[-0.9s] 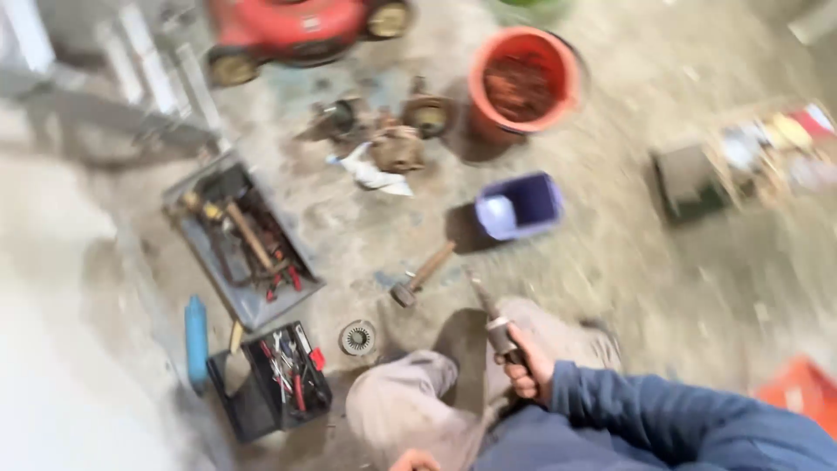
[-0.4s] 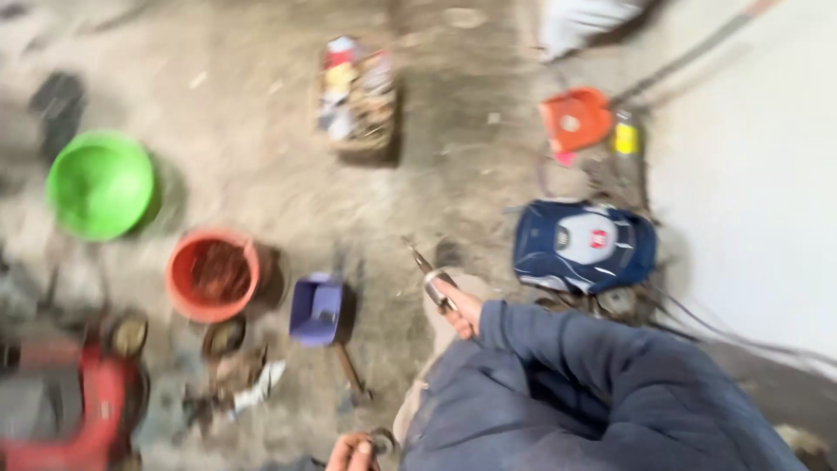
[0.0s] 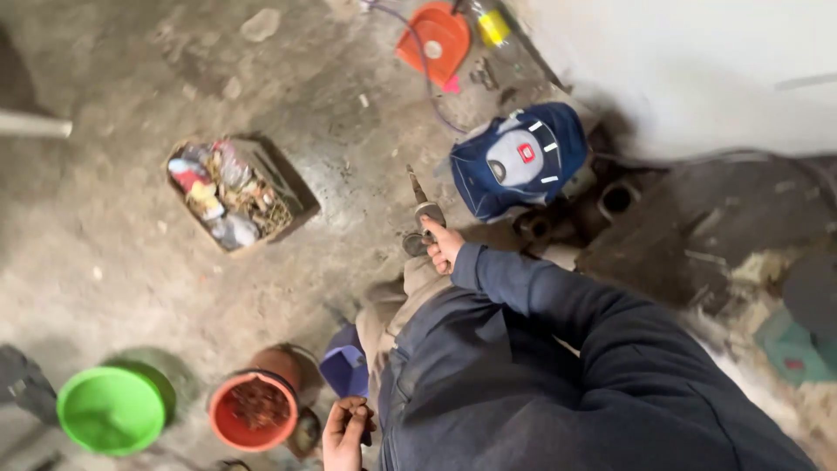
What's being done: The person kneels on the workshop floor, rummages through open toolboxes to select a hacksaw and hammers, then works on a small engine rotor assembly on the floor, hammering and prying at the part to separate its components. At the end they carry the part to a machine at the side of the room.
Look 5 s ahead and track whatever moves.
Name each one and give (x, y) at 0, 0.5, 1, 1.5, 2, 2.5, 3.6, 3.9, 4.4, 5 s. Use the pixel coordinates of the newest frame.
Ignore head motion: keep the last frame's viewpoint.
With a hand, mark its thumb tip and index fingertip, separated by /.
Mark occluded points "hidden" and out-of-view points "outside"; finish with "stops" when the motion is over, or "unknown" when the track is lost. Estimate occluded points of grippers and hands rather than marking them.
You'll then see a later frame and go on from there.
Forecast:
metal rotor with long shaft: (429, 217) (468, 57) outside outside outside outside outside outside outside (635, 39)
blue and grey backpack: (518, 161) (518, 161) (518, 161) (626, 14) (599, 72) (597, 110) (547, 62) (531, 64) outside outside
left hand: (362, 408)/(363, 399) (349, 182)/(357, 175) outside/(394, 4) (415, 21)/(408, 32) outside outside outside (454, 10)/(442, 12) outside (562, 34)/(559, 40)
right hand: (423, 216)/(428, 242) (456, 110)/(458, 134) outside outside (596, 84)/(603, 89) (576, 99)/(581, 108) (552, 50)/(551, 52) (555, 44)/(554, 45) outside (568, 89)/(547, 103)

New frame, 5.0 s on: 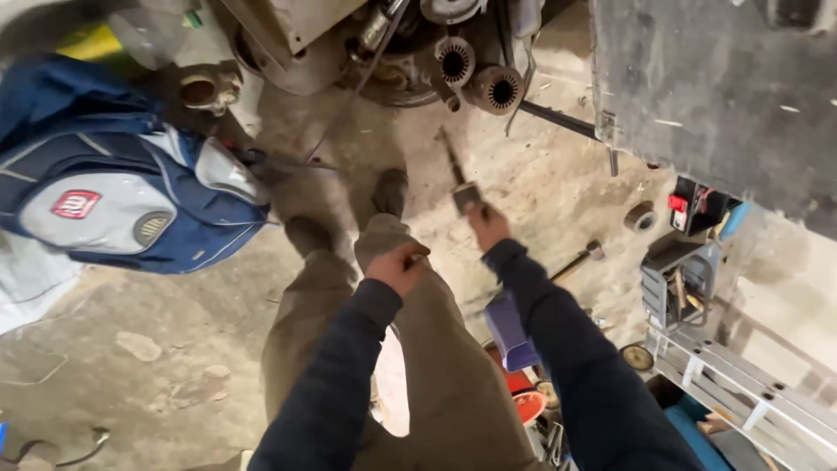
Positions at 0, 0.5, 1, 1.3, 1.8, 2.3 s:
metal rotor with long shaft: (467, 198) (497, 122) (486, 29) (476, 31) outside outside
shiny steel rotor with shaft: (375, 29) (375, 29) (375, 29) (375, 29) (401, 3) (416, 37)
left hand: (421, 262)/(421, 250) (359, 76)/(353, 75) (397, 46)/(378, 24) (386, 42)/(374, 17) (404, 24)/(381, 7) (415, 48)/(380, 42)
right hand: (468, 204)/(470, 214) (504, 154)/(496, 169) (485, 79)/(483, 79) (470, 75)/(492, 90) (518, 72)/(515, 79) (532, 84)/(526, 93)

